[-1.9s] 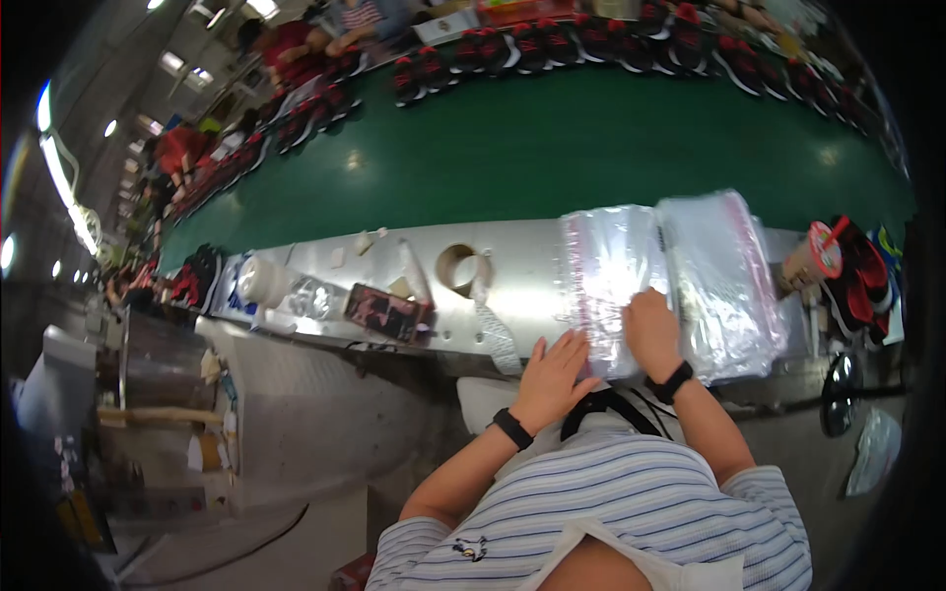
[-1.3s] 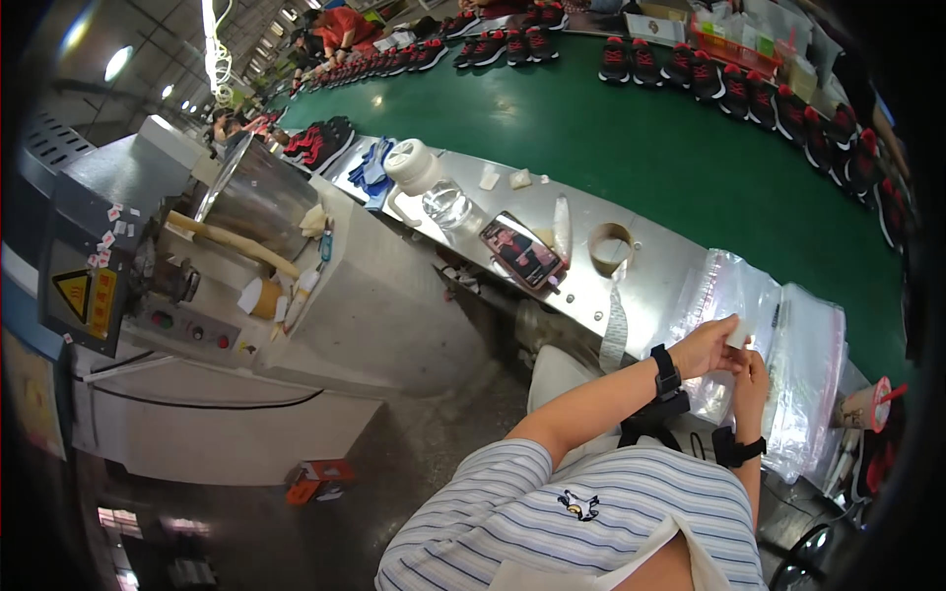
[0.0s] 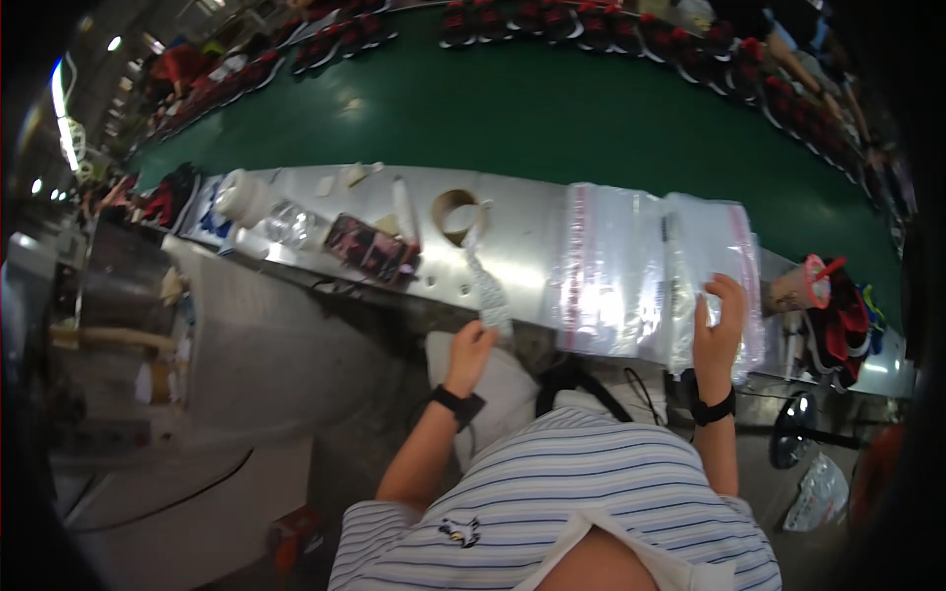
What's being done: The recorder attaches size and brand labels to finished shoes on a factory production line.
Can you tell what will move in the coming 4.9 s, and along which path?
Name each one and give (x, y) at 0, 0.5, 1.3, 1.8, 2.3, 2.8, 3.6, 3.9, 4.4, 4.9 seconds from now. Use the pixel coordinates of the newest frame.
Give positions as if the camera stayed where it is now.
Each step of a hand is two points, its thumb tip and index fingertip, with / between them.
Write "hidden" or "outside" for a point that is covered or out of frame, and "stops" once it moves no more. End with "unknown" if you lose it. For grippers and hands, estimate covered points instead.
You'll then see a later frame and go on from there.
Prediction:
strip of label stickers: (485, 288) (497, 289) (510, 284) (510, 284) (510, 284) (510, 284) (510, 284) (510, 284) (510, 284) (456, 289)
left hand: (493, 331)/(497, 331) (515, 321)/(501, 304) (595, 342)/(593, 307) (600, 243)/(628, 269) (607, 278)/(612, 289) (571, 290)/(570, 278) (569, 293)/(558, 265) (540, 322)/(533, 290) (454, 367)/(448, 348) (434, 352)/(419, 330)
right hand: (699, 300)/(706, 288) (534, 331)/(535, 328) (605, 305)/(626, 294) (648, 290)/(641, 295) (609, 327)/(617, 291) (622, 287)/(615, 290) (738, 351)/(759, 342) (741, 349)/(758, 339) (707, 364)/(717, 357) (696, 363)/(703, 357)

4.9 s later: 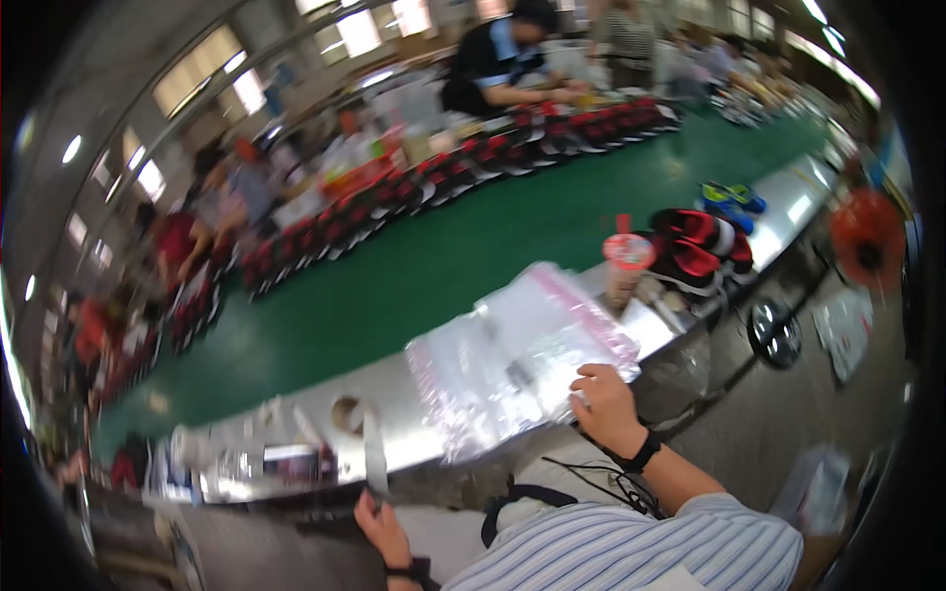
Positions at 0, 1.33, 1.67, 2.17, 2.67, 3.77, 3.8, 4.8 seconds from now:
strip of label stickers: (374, 451) (395, 438) stops
left hand: (386, 505)/(367, 493) (408, 503)/(401, 495) (430, 444)/(426, 435) (477, 435)/(474, 427) (504, 444)/(502, 437) (429, 510)/(423, 508) (441, 512)/(431, 512) (310, 439)/(288, 457)
right hand: (580, 396)/(581, 388) (559, 405)/(562, 396) (556, 406)/(559, 398) (555, 405)/(558, 397) (555, 407)/(555, 400) (658, 586)/(658, 590) (668, 580)/(669, 583) (657, 498)/(662, 499)

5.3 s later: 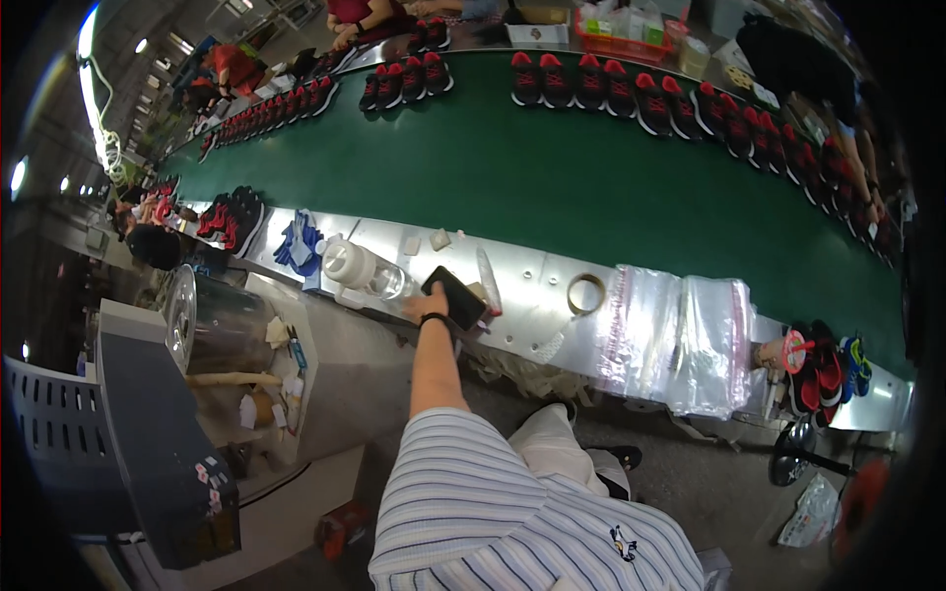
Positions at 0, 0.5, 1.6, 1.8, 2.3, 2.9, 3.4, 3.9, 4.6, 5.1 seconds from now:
pair of blue and lime sneakers: (853, 366) (853, 366) (853, 366) (853, 366) (853, 366) (843, 354) (862, 355) (884, 361) stops
pair of black and red sneakers: hidden hidden hidden hidden hidden hidden (776, 214) (776, 214) (711, 218) (835, 313)
pair of black and red sneakers: hidden hidden hidden hidden hidden (818, 244) (818, 244) (818, 244) (807, 253) (865, 332)
left hand: (438, 282)/(402, 298) (595, 431)/(592, 423) unknown
right hand: (650, 526)/(649, 530) (634, 580)/(626, 581) outside outside (857, 451)/(856, 448) (845, 356)/(842, 350) (861, 356)/(858, 349) (888, 352)/(888, 341) (802, 251)/(798, 273) (873, 341)/(870, 351)

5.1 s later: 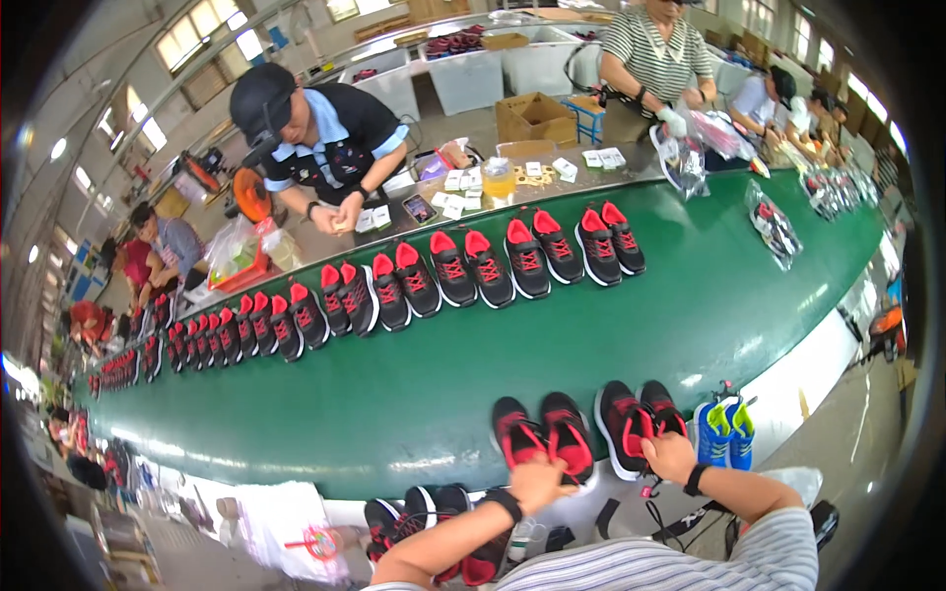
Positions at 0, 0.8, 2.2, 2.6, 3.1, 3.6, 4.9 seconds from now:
pair of black and red sneakers: (542, 440) (569, 499) (569, 499) (569, 499) (569, 499) (569, 499) (591, 493)
pair of black and red sneakers: (640, 427) (658, 481) stops
yellow tape roll holding tag fasteners: (498, 179) (498, 179) (446, 221) (486, 325) (611, 429) (480, 555) (521, 545)
bunch of tan cardboard tags: hidden (492, 410) (525, 412) (495, 431) (488, 511) (422, 574) hidden
left hand: (575, 491)/(557, 469) (482, 394)/(465, 395) (523, 424)/(518, 415) (498, 430)/(499, 425) (487, 511)/(488, 504) (420, 575)/(419, 567) (520, 574)/(523, 570)
right hand: (645, 446)/(652, 454) (560, 194)/(565, 203) (441, 242)/(470, 189) (501, 348)/(493, 322) (625, 479)/(623, 428) (498, 580)/(503, 531) (592, 551)/(603, 537)

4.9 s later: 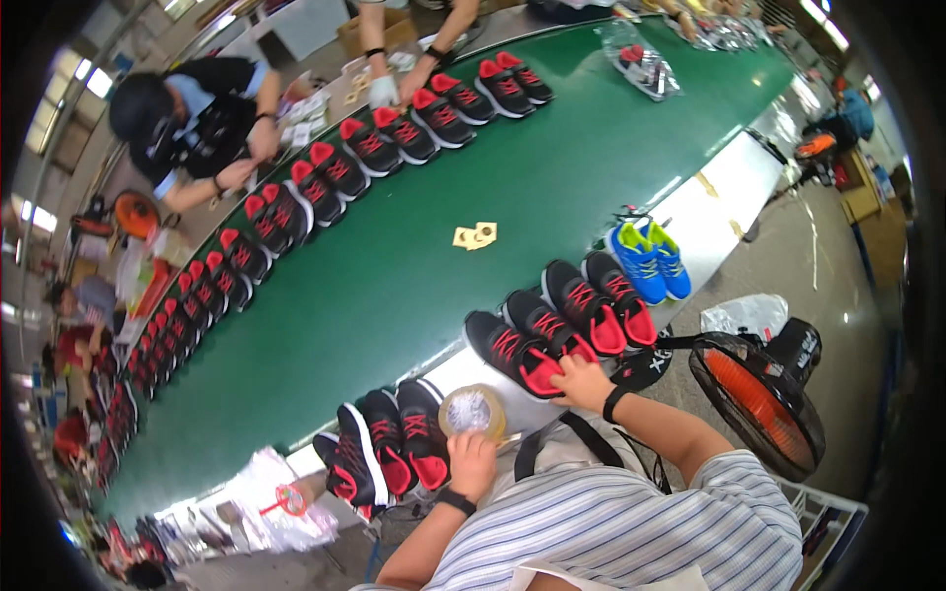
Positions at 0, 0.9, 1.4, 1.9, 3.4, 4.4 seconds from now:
bunch of tan cardboard tags: hidden (500, 413) (517, 418) (480, 459) (457, 451) (424, 388)
small bunch of tan cardboard tags: (475, 236) (473, 238) (486, 233) (500, 229) (523, 234) (437, 373)
left hand: (494, 449)/(493, 444) (498, 418)/(492, 417) (512, 424)/(504, 425) (475, 466)/(469, 463) (476, 455)/(464, 450) (414, 390)/(418, 379)
right hand: (557, 402)/(560, 383) (484, 243)/(484, 228) (480, 233)/(479, 212) (495, 230)/(496, 214) (529, 236)/(518, 225) (441, 386)/(438, 368)

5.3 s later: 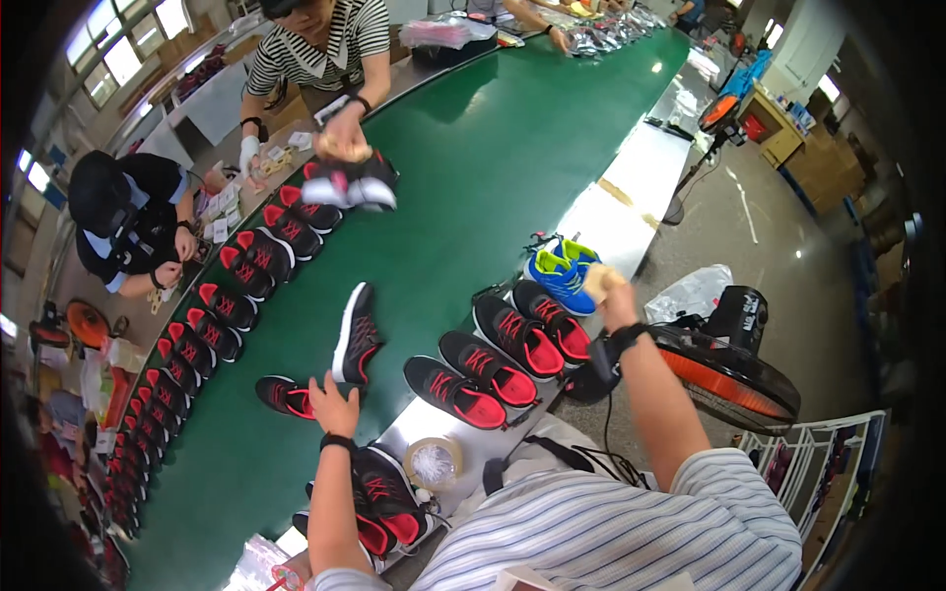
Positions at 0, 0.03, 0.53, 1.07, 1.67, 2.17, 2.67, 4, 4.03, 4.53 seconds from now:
pair of black and red sneakers: (325, 365) (327, 366) (319, 370) (335, 353) (335, 353) (335, 353) (335, 353) (330, 376) (328, 378) (235, 462)
pair of black and red sneakers: (350, 182) (350, 182) (350, 182) (350, 182) (350, 182) (350, 182) (350, 182) (364, 248) (365, 250) (199, 389)
bunch of tan cardboard tags: (599, 281) (605, 275) (599, 256) (592, 252) (592, 252) hidden hidden hidden hidden hidden
small bunch of tan cardboard tags: (599, 281) (605, 275) (599, 256) (592, 252) (592, 252) hidden hidden hidden hidden hidden
bunch of tan cardboard tags: hidden hidden (364, 170) (364, 170) (453, 233) (527, 239) (612, 271) hidden hidden hidden
left hand: (356, 393)/(330, 372) (354, 391)/(326, 369) (328, 394)/(320, 395) (459, 313)/(464, 319) outside outside (404, 548)/(409, 557) (384, 401)/(355, 397) (380, 402)/(352, 398) (283, 484)/(262, 480)
right hand: (599, 278)/(593, 272) (607, 271)/(602, 266) (601, 250)/(603, 250) (589, 231)/(599, 220) (456, 199)/(440, 202) (531, 220)/(523, 219) (611, 260)/(620, 259) (429, 314)/(426, 275) (431, 311)/(426, 271) (310, 421)/(299, 405)

